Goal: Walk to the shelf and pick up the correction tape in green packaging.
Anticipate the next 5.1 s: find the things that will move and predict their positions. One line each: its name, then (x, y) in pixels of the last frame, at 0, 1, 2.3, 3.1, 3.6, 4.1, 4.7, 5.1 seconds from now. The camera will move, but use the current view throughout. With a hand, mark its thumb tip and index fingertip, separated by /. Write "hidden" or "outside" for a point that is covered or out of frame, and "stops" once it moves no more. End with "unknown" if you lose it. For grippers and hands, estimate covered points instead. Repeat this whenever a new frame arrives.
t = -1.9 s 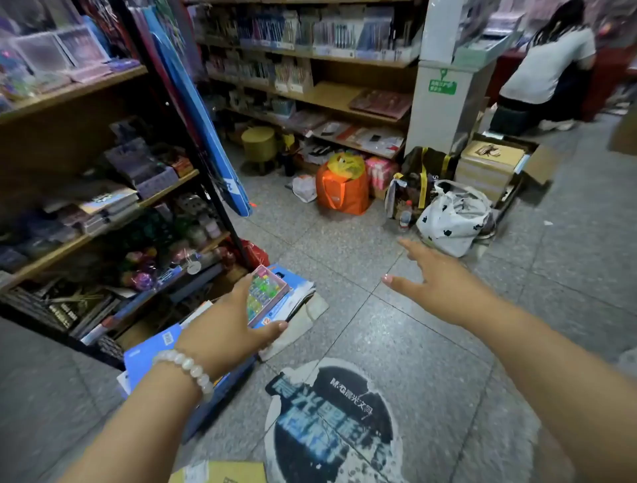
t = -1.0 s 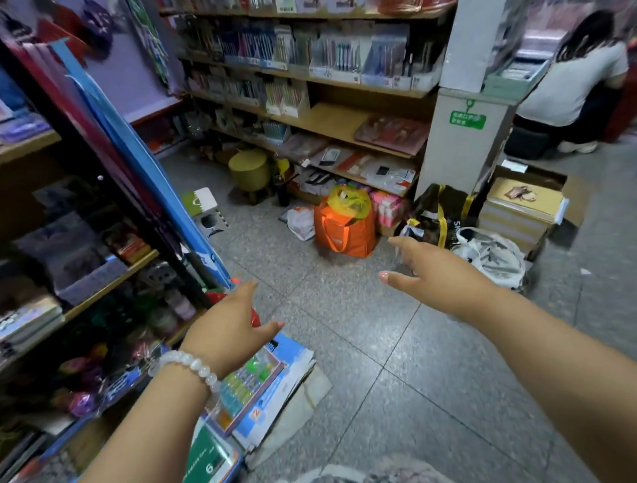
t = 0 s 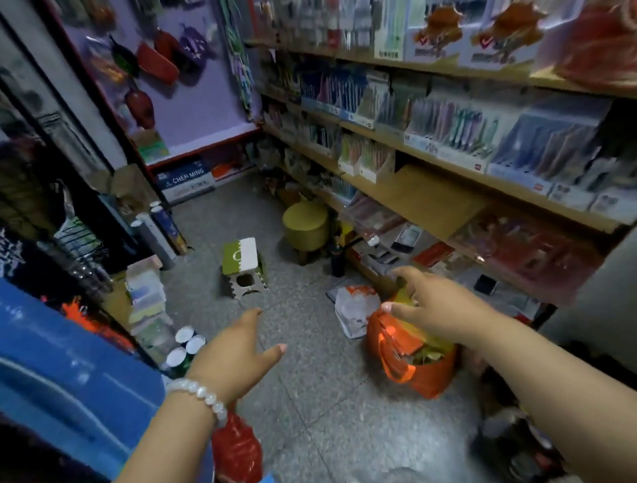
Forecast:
left hand: (287, 341)/(259, 302) (180, 186)/(159, 183) (73, 185)/(54, 189) (105, 229)/(87, 241) (149, 291)/(138, 307) (153, 300)/(142, 314) (163, 283)/(153, 296) (164, 303)/(158, 318)
right hand: (382, 302)/(388, 263) (220, 158)/(223, 151) (64, 169)/(64, 171) (91, 226)/(82, 236) (136, 284)/(125, 294) (134, 292)/(116, 301) (141, 285)/(133, 291) (138, 315)/(140, 308)

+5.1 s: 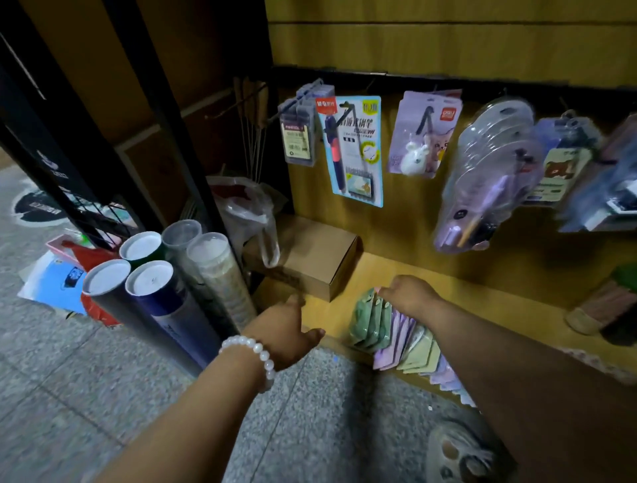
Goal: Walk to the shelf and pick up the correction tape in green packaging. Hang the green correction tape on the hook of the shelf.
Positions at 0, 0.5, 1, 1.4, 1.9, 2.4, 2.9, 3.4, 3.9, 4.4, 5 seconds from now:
green correction tape pack: (383, 324) (383, 324) (383, 324) (383, 324) (381, 324) (343, 303) (309, 298) (136, 172) hidden hidden outside
green correction tape pack: (362, 317) (362, 319) (341, 312) (316, 331) (308, 328) (288, 321) (263, 288) (159, 196) (55, 80) (42, 69) (56, 76)
green correction tape pack: (373, 321) (374, 325) (361, 328) (337, 355) (327, 353) (300, 357) (277, 347) (197, 265) (136, 125) outside (55, 10)
left hand: (323, 324)/(301, 294) (326, 323)/(313, 306) (322, 318)/(306, 310) (323, 328)/(329, 333) (316, 324)/(320, 325) (301, 320)/(299, 319) (292, 296)/(296, 288) (184, 194)/(212, 199) (88, 87)/(131, 93) (88, 86)/(83, 66) (101, 89)/(112, 85)
right hand: (374, 285)/(395, 298) (367, 284)/(385, 299) (350, 297)/(363, 300) (329, 306)/(333, 313) (385, 297)/(398, 303) (350, 279)/(356, 284) (319, 255)/(328, 266) (227, 215)/(233, 220) (141, 10)/(149, 12) outside outside

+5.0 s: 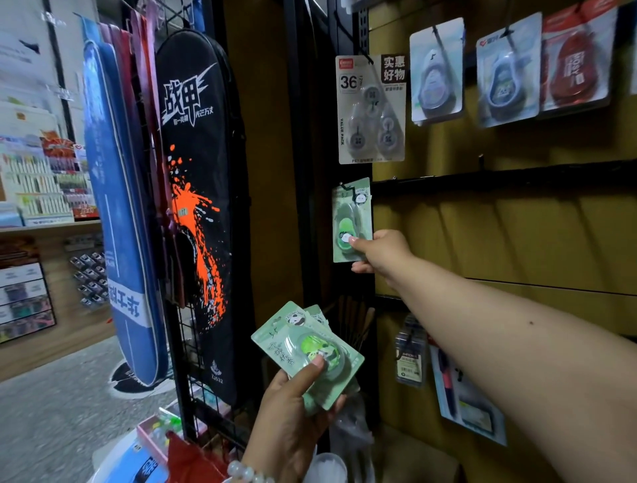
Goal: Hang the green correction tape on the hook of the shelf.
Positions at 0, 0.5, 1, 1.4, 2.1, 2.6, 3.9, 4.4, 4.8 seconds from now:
green correction tape pack: (351, 221) (357, 239) stops
green correction tape pack: (309, 355) (313, 354) (324, 314) (351, 218) (352, 222) (364, 217) stops
green correction tape pack: (317, 319) (325, 333) (313, 370) (314, 363) (315, 361) (321, 359) (350, 220) (366, 219) (353, 238)
left hand: (331, 363)/(327, 353) (332, 361)/(332, 356) (291, 362)/(310, 356) (299, 365)/(314, 359) (302, 360)/(316, 356) (305, 364)/(319, 358) (298, 364)/(306, 371) (330, 380)/(333, 388) (361, 431)/(356, 434)
right hand: (344, 238)/(365, 240) (332, 306)/(349, 328) (342, 322)/(349, 329) (358, 232)/(368, 237) (350, 230)/(361, 239) (349, 276)/(366, 292) (351, 220)/(363, 228) (364, 246)/(380, 245) (385, 354)/(395, 375)

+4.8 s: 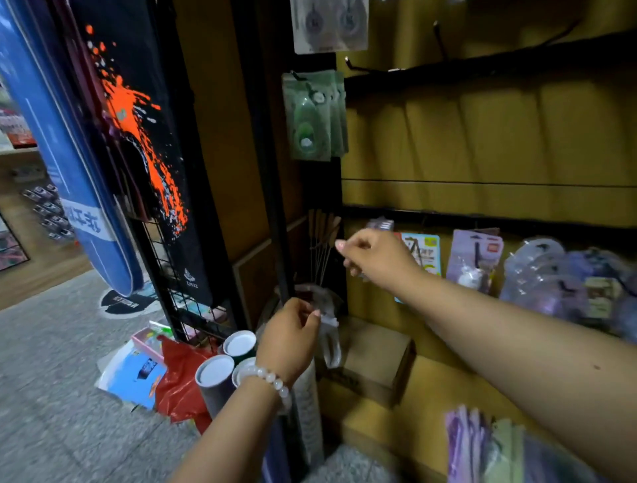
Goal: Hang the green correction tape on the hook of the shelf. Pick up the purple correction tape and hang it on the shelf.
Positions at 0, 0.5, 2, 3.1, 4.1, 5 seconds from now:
purple correction tape pack: (484, 445) (484, 445) (484, 445) (444, 435) (417, 405) (393, 340)
purple correction tape pack: (457, 445) (457, 445) (450, 445) (392, 432) (368, 425) (341, 319)
purple correction tape pack: (471, 445) (471, 445) (467, 442) (414, 450) hidden hidden
left hand: (316, 306)/(312, 310) (375, 379)/(365, 381) (396, 441)/(391, 446) (401, 445)/(405, 446) (378, 433)/(379, 431) (361, 337)/(361, 327)
right hand: (336, 241)/(344, 258) (434, 360)/(453, 384) (458, 435)/(481, 445) (442, 423)/(453, 436) (427, 409)/(424, 406) (385, 339)/(376, 324)

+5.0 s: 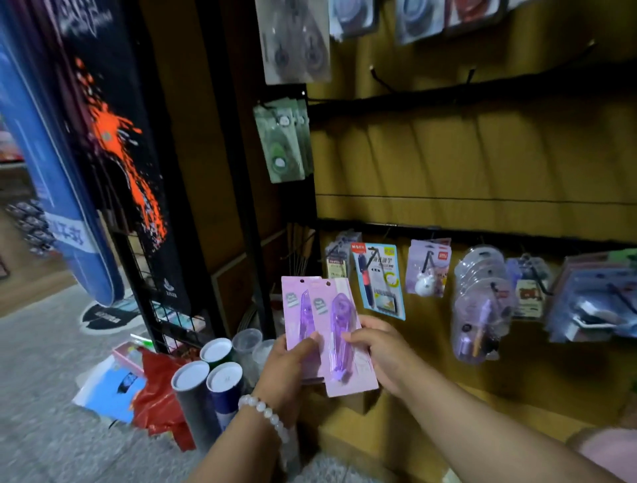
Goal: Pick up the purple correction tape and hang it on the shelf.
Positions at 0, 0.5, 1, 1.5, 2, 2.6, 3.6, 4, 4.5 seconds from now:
purple correction tape pack: (342, 337) (319, 149) (306, 139) (322, 129) stops
purple correction tape pack: (302, 321) (273, 227) (278, 225) (283, 224) (302, 227) (309, 144) (321, 138) stops
purple correction tape pack: hidden (292, 279) (297, 281) (298, 283) (274, 234) (284, 248) (296, 246) (308, 219) (312, 151)
left hand: (320, 337)/(322, 329) (284, 238)/(286, 234) (288, 234)/(290, 231) (300, 235)/(290, 236) (293, 221)/(298, 232) (268, 240)/(277, 243) (279, 238)/(289, 242) (278, 238)/(292, 244) (269, 250)/(276, 258)
right hand: (343, 339)/(335, 326) (318, 160)/(323, 146) (307, 148)/(315, 139) (314, 165)/(338, 165) (296, 216)/(312, 217) (306, 129)/(324, 132) (310, 196)/(320, 222) (298, 206)/(304, 217) (302, 137)/(307, 149)

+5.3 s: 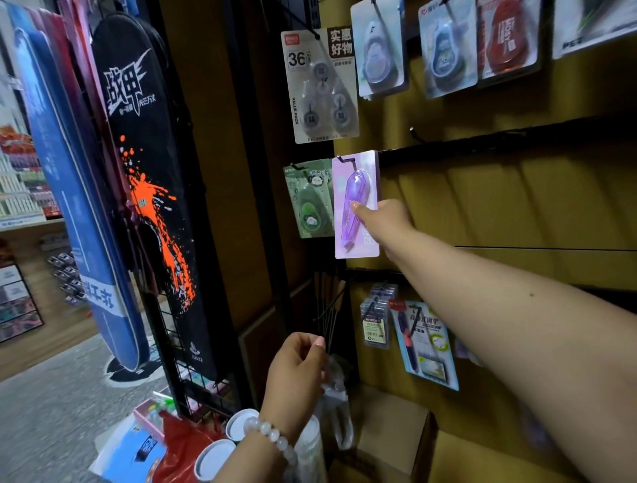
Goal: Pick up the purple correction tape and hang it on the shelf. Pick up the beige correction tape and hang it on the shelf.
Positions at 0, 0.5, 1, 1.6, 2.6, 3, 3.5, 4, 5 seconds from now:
beige correction tape pack: hidden outside outside outside outside (442, 472) (434, 411) (428, 250) (406, 173)
beige correction tape pack: hidden outside outside outside outside outside (393, 418) (402, 358) (402, 352)
left hand: (318, 338)/(326, 347) (362, 391)/(361, 403) (434, 468)/(422, 475) outside outside outside (409, 438)/(417, 430) (387, 344)/(395, 349) (386, 344)/(396, 351)
right hand: (351, 203)/(369, 220) (414, 292)/(425, 316) (526, 447)/outside outside outside outside (448, 419)/(458, 431) (448, 258)/(461, 272) (432, 175)/(439, 192)

